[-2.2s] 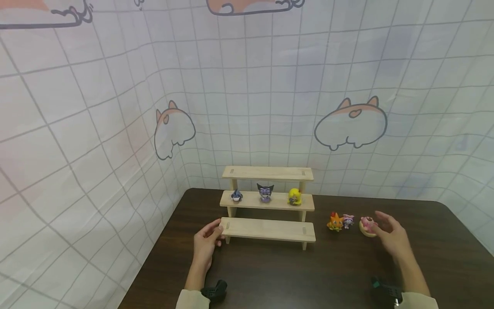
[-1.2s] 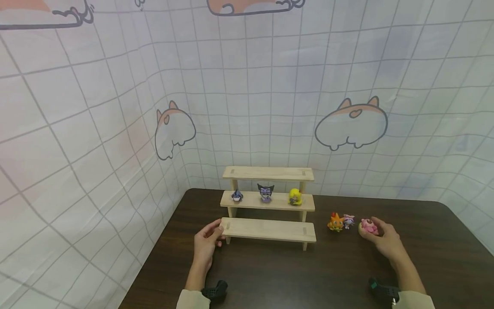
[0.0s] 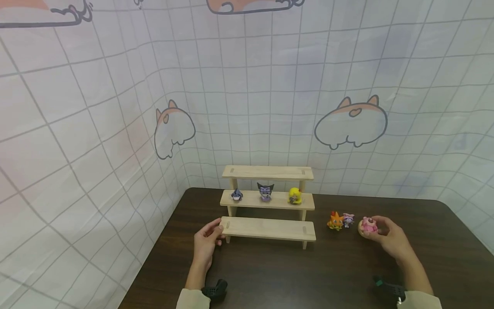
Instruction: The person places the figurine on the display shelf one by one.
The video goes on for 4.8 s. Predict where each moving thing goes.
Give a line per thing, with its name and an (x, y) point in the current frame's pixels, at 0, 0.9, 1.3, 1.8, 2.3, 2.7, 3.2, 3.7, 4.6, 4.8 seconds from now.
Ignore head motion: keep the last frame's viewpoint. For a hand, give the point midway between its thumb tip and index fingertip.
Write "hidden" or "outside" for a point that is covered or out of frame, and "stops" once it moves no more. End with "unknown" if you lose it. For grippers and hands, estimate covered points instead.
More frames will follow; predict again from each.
pink bear figurine: (368, 227) (360, 213) (348, 211) (324, 217) (302, 225) (285, 231) (263, 230) (250, 224) (239, 223) (237, 223)
right hand: (362, 222) (355, 209) (343, 208) (320, 213) (299, 221) (282, 228) (260, 227) (248, 220) (237, 218) (237, 217)

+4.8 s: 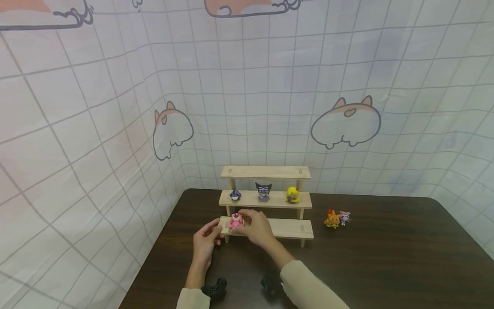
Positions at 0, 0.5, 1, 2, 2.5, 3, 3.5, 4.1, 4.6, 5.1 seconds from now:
right hand: (236, 217) (235, 217) (240, 218) (282, 230) (317, 210) (346, 202) (345, 209) (340, 211) stops

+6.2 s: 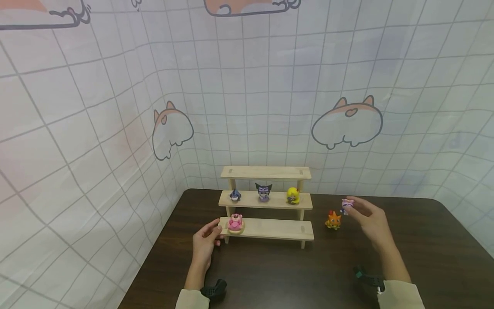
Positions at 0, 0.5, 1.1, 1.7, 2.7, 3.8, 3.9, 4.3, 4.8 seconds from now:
small pink and purple figurine: (347, 207) (333, 203) (304, 211) (285, 218) (269, 225) (264, 223) stops
right hand: (342, 201) (328, 197) (301, 205) (282, 213) (266, 219) (261, 217) stops

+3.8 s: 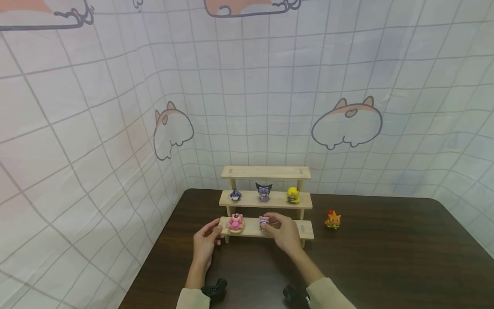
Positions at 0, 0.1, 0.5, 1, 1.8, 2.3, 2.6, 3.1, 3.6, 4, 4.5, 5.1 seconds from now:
right hand: (261, 217) (261, 217) (261, 217) (262, 217) (287, 228) (323, 210) (335, 206) (331, 213) (329, 216) (330, 215) (332, 214) (335, 210)

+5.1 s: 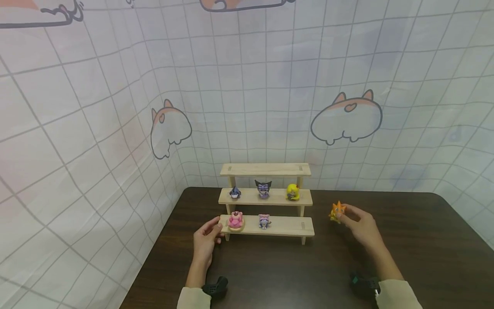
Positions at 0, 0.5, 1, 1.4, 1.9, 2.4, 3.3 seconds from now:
orange and yellow figurine: (337, 212) (336, 208) (329, 205) (317, 209) (305, 214) (298, 217) (297, 220)
right hand: (335, 206) (334, 202) (327, 200) (316, 203) (304, 209) (297, 214) (294, 217)

